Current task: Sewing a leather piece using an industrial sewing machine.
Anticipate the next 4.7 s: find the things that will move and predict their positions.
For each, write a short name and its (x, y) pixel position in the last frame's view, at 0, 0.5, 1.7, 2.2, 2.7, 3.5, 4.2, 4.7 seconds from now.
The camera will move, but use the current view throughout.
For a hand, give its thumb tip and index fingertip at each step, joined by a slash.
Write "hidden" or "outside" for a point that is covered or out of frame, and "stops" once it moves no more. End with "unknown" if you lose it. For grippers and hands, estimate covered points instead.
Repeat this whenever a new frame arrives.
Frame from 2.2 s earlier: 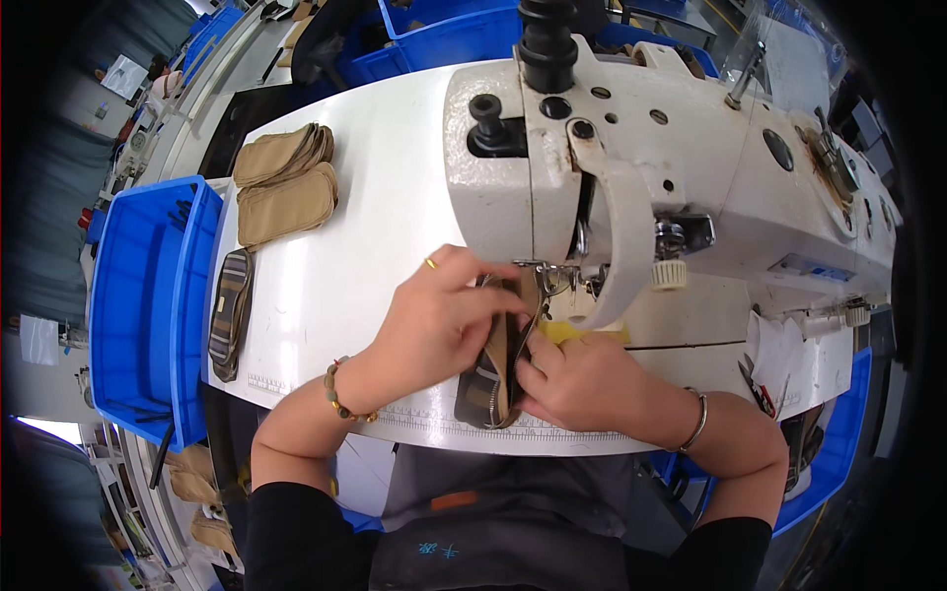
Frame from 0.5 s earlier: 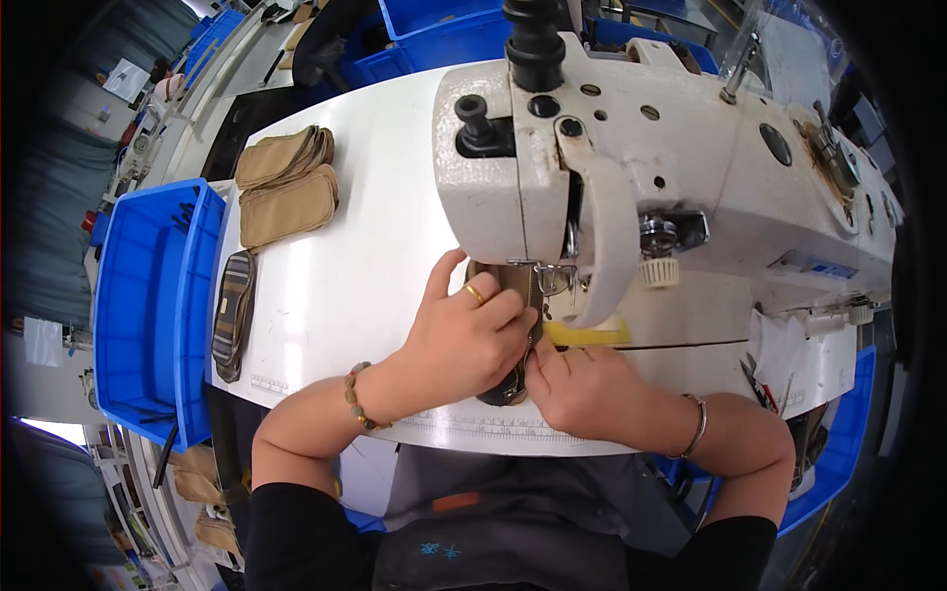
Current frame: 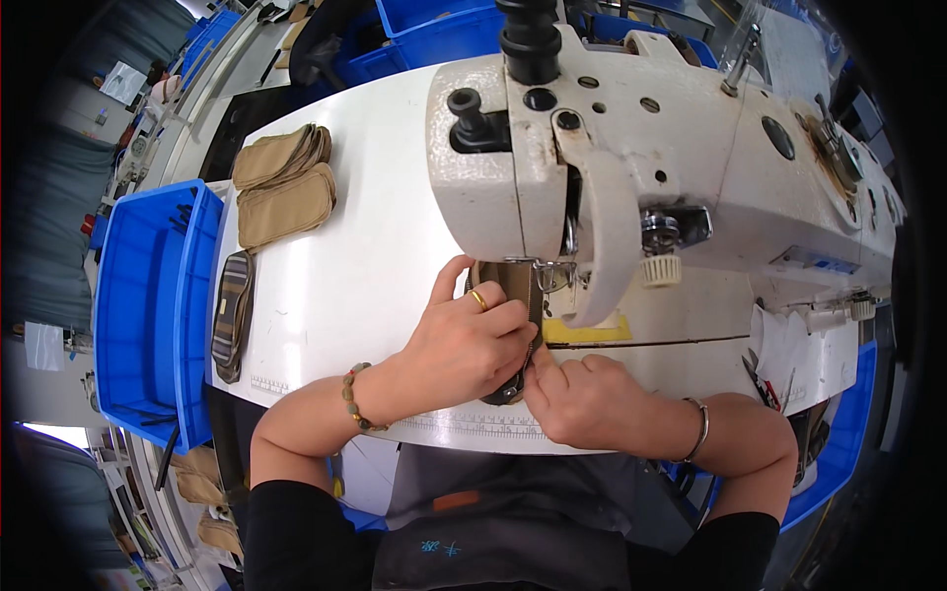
striped zipper pouch with tan lining: (506, 310) (505, 296) (507, 282) (511, 278) (513, 277) (516, 265) (484, 236) (462, 217)
left hand: (520, 349)/(526, 335) (522, 302)/(528, 294) (499, 346)/(522, 332) (514, 350)/(519, 340) (516, 353)/(523, 340) (509, 299)/(524, 286) (506, 296)/(528, 279) (512, 299)/(525, 276)
right hand: (548, 387)/(550, 369) (552, 348)/(546, 326) (550, 385)/(547, 360) (550, 381)/(542, 366) (549, 383)/(541, 368) (555, 332)/(539, 312) (557, 331)/(538, 305) (563, 318)/(543, 296)

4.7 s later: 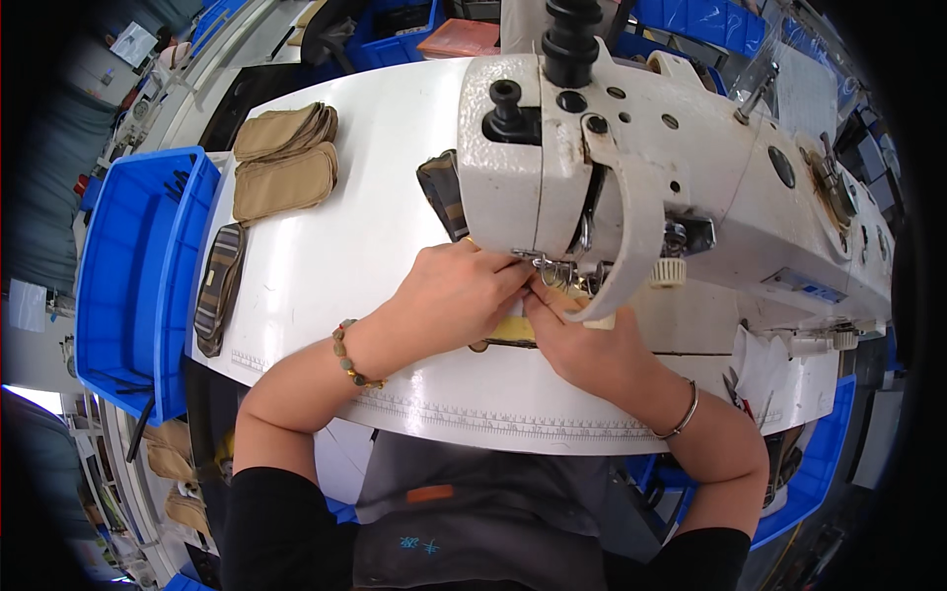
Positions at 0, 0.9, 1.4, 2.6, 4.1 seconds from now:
striped zipper pouch with tan lining: (462, 211) (465, 218) (458, 220) (461, 210) (443, 233)
left hand: (504, 296)/(518, 275) (484, 290)/(508, 267) (494, 288)/(511, 274) (496, 277)/(519, 272) (500, 292)/(519, 272)
right hand: (551, 320)/(534, 297) (555, 300)/(531, 273) (553, 300)/(537, 285) (561, 291)/(546, 284) (548, 292)/(551, 291)

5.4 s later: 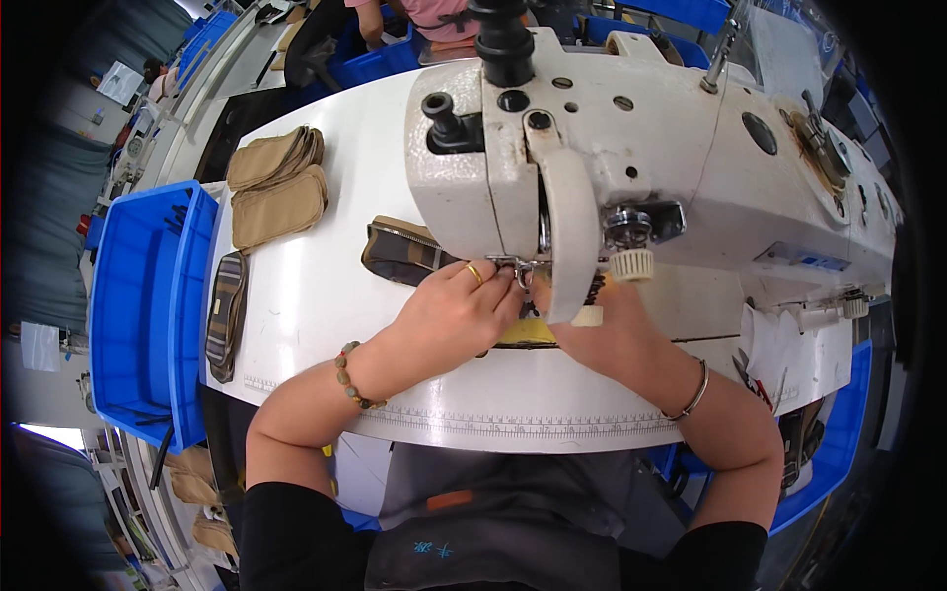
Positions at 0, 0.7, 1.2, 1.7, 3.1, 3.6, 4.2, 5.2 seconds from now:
striped zipper pouch with tan lining: (429, 259) (412, 255) (553, 374) hidden hidden hidden hidden hidden
tan oblong fabric panel: (278, 208) (278, 208) (278, 208) (288, 201) (437, 286) (432, 290) (425, 295) (425, 295)
dark striped zippered pouch piece: (226, 315) (226, 315) (226, 315) (226, 315) (211, 271) (420, 303) (491, 438) (450, 422)
left hand: (493, 312)/(507, 287) (466, 296)/(484, 272) (536, 471)/(554, 456) (315, 203)/(310, 202) (215, 265)/(209, 270) (350, 337)/(383, 283) (463, 345)/(463, 397) (488, 391)/(488, 382)
right hand: (545, 312)/(538, 299) (558, 304)/(549, 291) (649, 423)/(645, 410) (794, 512)/(793, 511) (526, 373)/(500, 310) (500, 388)/(485, 335) (506, 404)/(494, 345) (488, 419)/(511, 398)

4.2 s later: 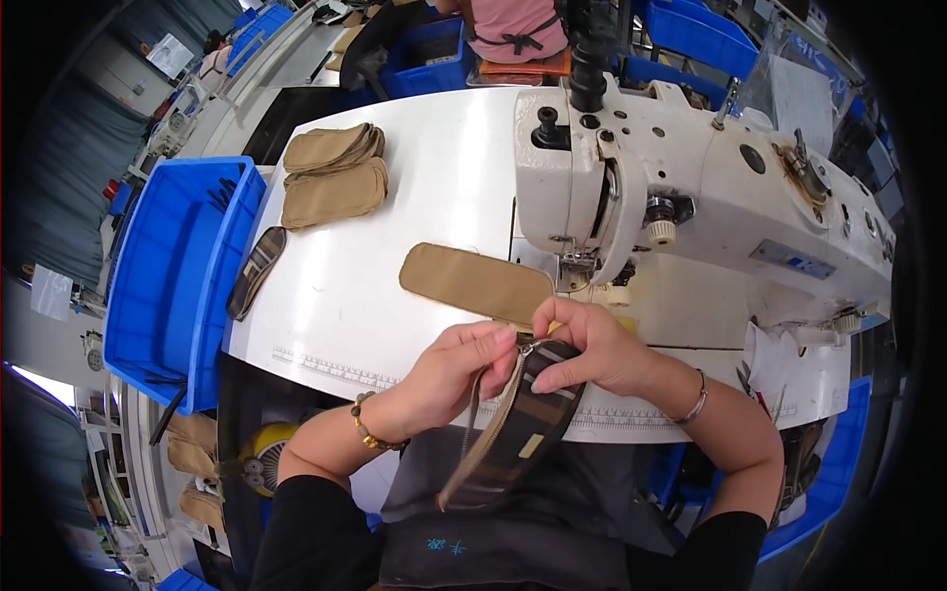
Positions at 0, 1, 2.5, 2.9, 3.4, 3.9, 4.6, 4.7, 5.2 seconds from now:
tan oblong fabric panel: (475, 282) (475, 282) (456, 278) (453, 275) (454, 275) (449, 272) (462, 245) (460, 246) (472, 236)
dark striped zippered pouch piece: (518, 421) (476, 407) (469, 321) (469, 315) (472, 315) (473, 310) (485, 277) (483, 278) (482, 266)
left hand: (507, 325)/(501, 374) (520, 376)/(518, 370) (546, 294)/(543, 286) (544, 298)/(539, 289) (547, 298)/(535, 290) (546, 284)/(541, 273) (556, 243)/(554, 226) (555, 242)/(554, 225) (523, 293)/(535, 265)
right hand: (537, 387)/(529, 334) (517, 403)/(539, 387) (560, 342)/(549, 322) (562, 356)/(550, 327) (561, 354)/(552, 330) (566, 345)/(554, 319) (582, 300)/(574, 283) (582, 297)/(574, 280) (575, 292)/(574, 285)

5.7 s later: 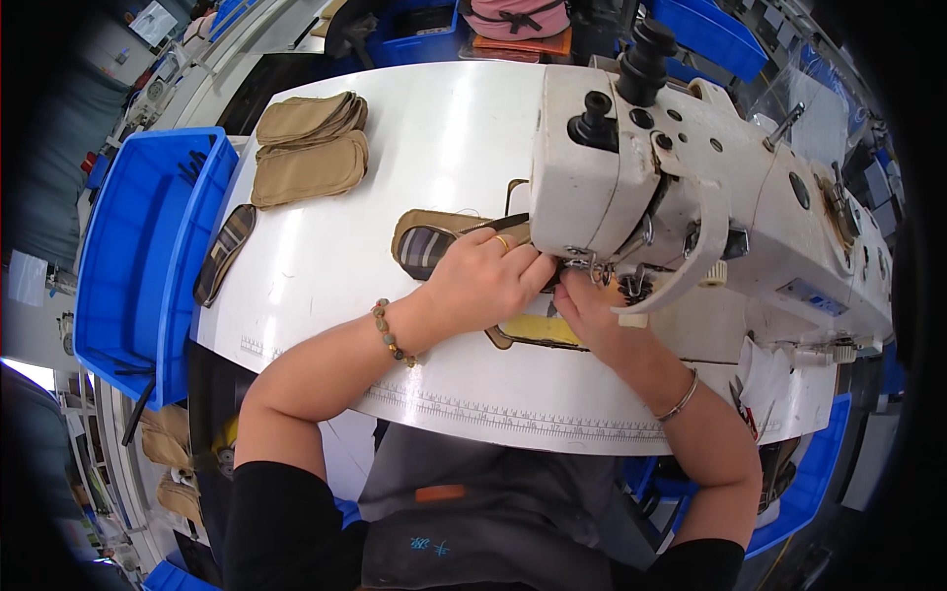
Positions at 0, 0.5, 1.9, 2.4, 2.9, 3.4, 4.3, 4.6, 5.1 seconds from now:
tan oblong fabric panel: (451, 229) (437, 230) (449, 278) (468, 307) hidden hidden hidden hidden hidden
dark striped zippered pouch piece: (473, 259) (471, 262) (468, 288) (463, 314) (470, 315) (469, 310) (473, 316) stops
left hand: (528, 277)/(532, 267) (535, 293)/(527, 266) (538, 268)/(536, 248) (530, 265)/(528, 238) (535, 276)/(534, 239) (531, 286)/(535, 255) (539, 287)/(543, 252) stops
right hand: (561, 281)/(571, 289) (568, 295)/(560, 284) (569, 297)/(565, 293) (556, 317)/(558, 301) (556, 309)/(557, 298) (571, 310)/(562, 292) (567, 310)/(562, 293) (577, 304)/(568, 281) (571, 330)/(550, 298)

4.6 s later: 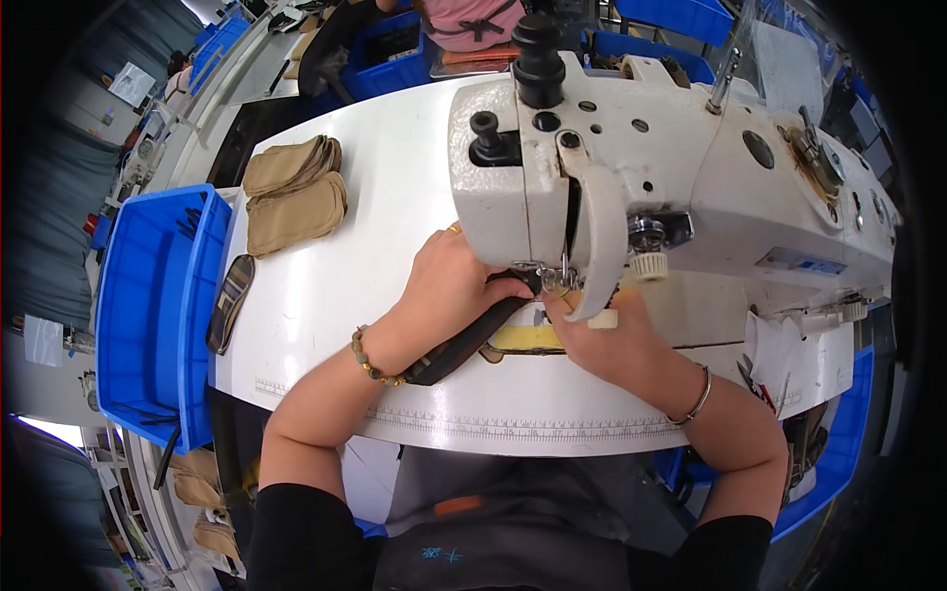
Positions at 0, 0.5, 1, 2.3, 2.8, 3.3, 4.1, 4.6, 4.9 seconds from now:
tan oblong fabric panel: hidden hidden hidden (465, 357) (470, 360) (507, 376) (503, 342) (494, 322) (492, 321)
dark striped zippered pouch piece: (465, 334) (464, 339) (466, 339) (495, 352) (495, 356) (494, 355) (504, 325) stops
left hand: (525, 296)/(523, 262) (526, 299)/(524, 261) (527, 288)/(526, 245) (528, 274)/(519, 247) (529, 278)/(524, 250) (507, 320)/(522, 293) (497, 368)/(531, 314) (505, 373)/(525, 339) (507, 373)/(525, 342)
right hand: (572, 306)/(559, 285) (569, 333)/(543, 305) (567, 331)/(525, 300) (539, 355)/(547, 342) (540, 364)/(546, 357) (545, 382)/(548, 362) (548, 365)/(547, 341) (548, 391)/(555, 382) (543, 399)/(551, 385)

